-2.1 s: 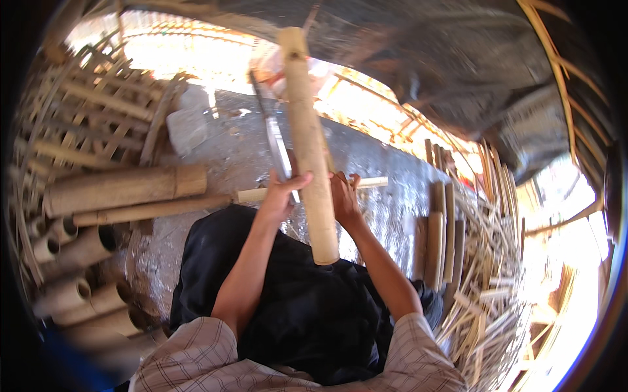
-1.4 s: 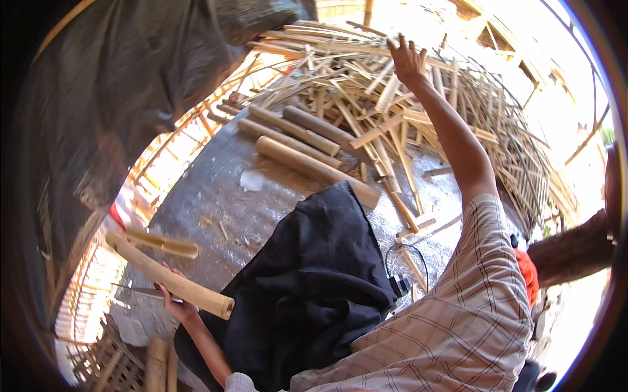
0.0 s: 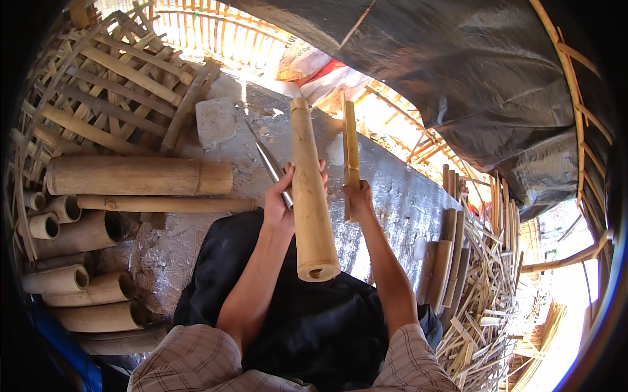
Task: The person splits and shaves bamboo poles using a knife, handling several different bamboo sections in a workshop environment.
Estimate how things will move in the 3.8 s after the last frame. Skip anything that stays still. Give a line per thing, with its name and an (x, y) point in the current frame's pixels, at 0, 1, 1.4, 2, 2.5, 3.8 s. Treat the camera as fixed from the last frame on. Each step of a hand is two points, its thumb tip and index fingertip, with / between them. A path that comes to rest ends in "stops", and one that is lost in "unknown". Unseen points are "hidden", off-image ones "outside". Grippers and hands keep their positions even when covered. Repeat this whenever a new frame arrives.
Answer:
metal-handled knife: (268, 160) (285, 172) (288, 169) (287, 175) (285, 178) (299, 156)
slender round bamboo pole: (310, 191) (338, 220) (336, 214) (330, 216) (332, 218) (353, 225)
wide split bamboo half: (350, 157) (340, 185) (417, 165) (428, 210) (414, 212) (365, 208)
left hand: (290, 167)/(313, 159) (295, 175)/(317, 176) (299, 175)/(316, 174) (300, 179)/(313, 176) (303, 188)/(306, 186) (306, 182)/(310, 182)
right hand: (342, 188)/(353, 183) (322, 210)/(321, 199) (371, 205)/(379, 191) (402, 202)/(397, 194) (415, 206)/(403, 200) (360, 203)/(340, 206)

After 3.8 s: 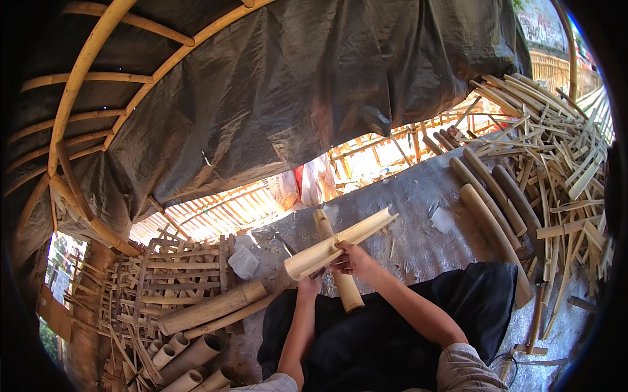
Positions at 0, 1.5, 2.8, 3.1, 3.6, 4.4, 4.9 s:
metal-handled knife: (289, 248) (330, 254) (365, 291) stops
slender round bamboo pole: (337, 260) (359, 227) stops
wide split bamboo half: (339, 243) (371, 249) (356, 247) (356, 253) (360, 267) (361, 269) (363, 258)
left hand: (308, 258)/(314, 256) (342, 273)/(341, 277) (316, 270)/(301, 227) (319, 274)/(304, 250) (329, 296)/(316, 274) (358, 262)/(344, 261) (288, 232)/(321, 252)
right hand: (337, 243)/(333, 255) (359, 304)/(351, 304) (323, 264)/(322, 249) (321, 269)/(323, 250) (333, 297)/(330, 272) (333, 266)/(359, 269) (332, 283)/(358, 255)

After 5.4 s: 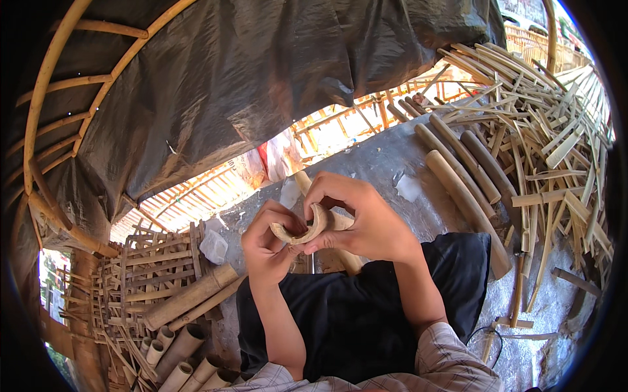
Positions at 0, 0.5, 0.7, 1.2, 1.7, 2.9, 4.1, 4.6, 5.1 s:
wide split bamboo half: (319, 223) (312, 219) (321, 215) (342, 213) (326, 224) (291, 275) (325, 278) (284, 232) (332, 190)
narrow split bamboo strip: hidden hidden hidden hidden hidden hidden (278, 264) (246, 245) (283, 245)
left hand: (313, 242)/(296, 228) (308, 232)/(289, 234) (326, 228)/(312, 227) (351, 218)/(336, 211) (296, 224)/(299, 227) (254, 260)/(271, 286) (238, 256)/(269, 274) (268, 259)/(239, 229) (237, 243)/(243, 243)
right hand: (307, 252)/(314, 215) (288, 247)/(295, 207) (289, 245)/(306, 207) (340, 183)/(348, 204) (311, 205)/(319, 217) (306, 294)/(298, 273) (313, 289)/(310, 278) (278, 248)/(271, 229) (321, 206)/(331, 195)

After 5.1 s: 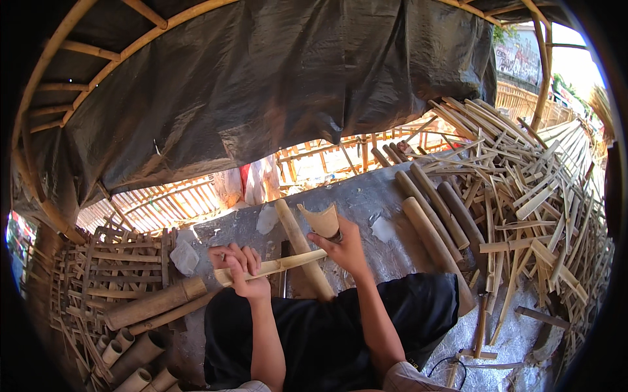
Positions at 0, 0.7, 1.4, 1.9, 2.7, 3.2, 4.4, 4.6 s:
wide split bamboo half: (323, 221) (433, 220) (506, 247) (374, 212) (361, 208) (339, 191) (320, 218) (323, 224)
narrow split bamboo strip: (273, 266) (261, 241) (248, 240) (266, 244) (295, 220) (278, 199) (277, 227) (282, 239)
left hand: (229, 257)/(233, 257) (208, 183)/(217, 209) (177, 185)/(190, 210) (223, 179)/(229, 177) (317, 248)/(322, 253) (281, 211)/(295, 221) (278, 214)/(283, 228) (279, 218)/(280, 226)
right hand: (311, 235)/(321, 226) (433, 205)/(429, 210) (493, 231)/(496, 234) (352, 220)/(357, 219) (346, 249)/(344, 244) (336, 224)/(340, 226) (313, 218)/(311, 229) (319, 212)/(314, 221)

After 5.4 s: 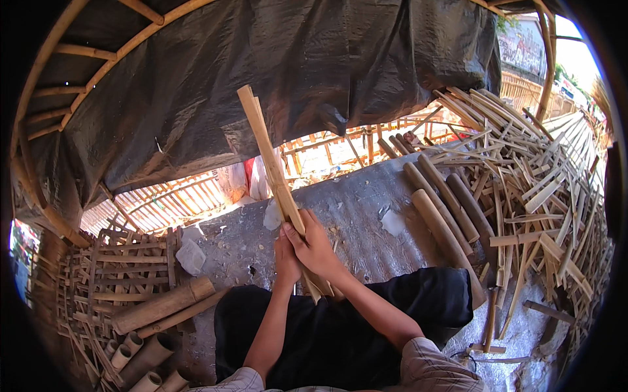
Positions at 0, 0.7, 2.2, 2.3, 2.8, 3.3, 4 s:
slender round bamboo pole: (332, 286) (332, 286) (332, 286) (332, 286) (271, 254) (281, 256) (311, 254)
wide split bamboo half: (286, 201) (449, 128) hidden hidden hidden hidden hidden
narrow split bamboo strip: (275, 186) (447, 90) hidden hidden hidden hidden hidden
left hand: (283, 228)/(299, 225) (361, 242)/(369, 232) (329, 256)/(329, 261) (328, 255)/(328, 259) (337, 257)/(330, 256) (322, 257)/(322, 256) (196, 303)/(182, 277)
right hand: (288, 225)/(294, 223) (467, 173)/(480, 163) (408, 236)/(407, 214) (374, 250)/(376, 232) (337, 273)/(342, 258) (335, 276)/(337, 271) (322, 275)/(325, 273)

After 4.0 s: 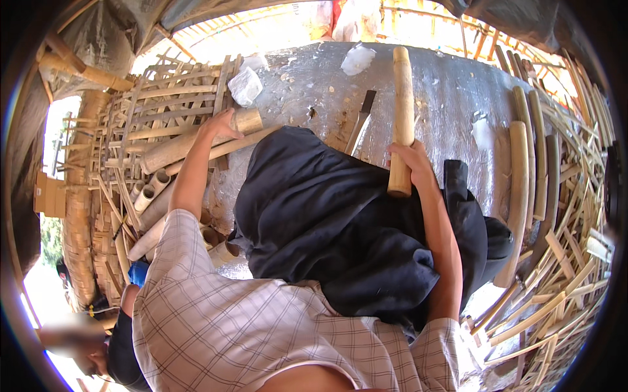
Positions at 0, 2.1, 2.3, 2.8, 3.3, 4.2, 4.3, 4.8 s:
metal-handled knife: (360, 122) (360, 122) (360, 122) (357, 115) (352, 87) outside outside outside
thick hollow bamboo tube: (199, 139) (495, 80) (483, 78) (490, 69) stops
left hand: (240, 137)/(232, 108) (449, 41)/(431, 1) (440, 56)/(414, 3) (355, 136)/(343, 114) (359, 111)/(355, 116) (385, 12)/(405, 47) (400, 2)/(410, 31) (395, 8)/(393, 36)
right hand: (388, 147)/(392, 146) (480, 151)/(507, 131) (477, 149)/(507, 130) (474, 148)/(503, 132) (465, 149)/(495, 132) (453, 151)/(480, 134) (451, 151)/(478, 134) (450, 149)/(477, 141)

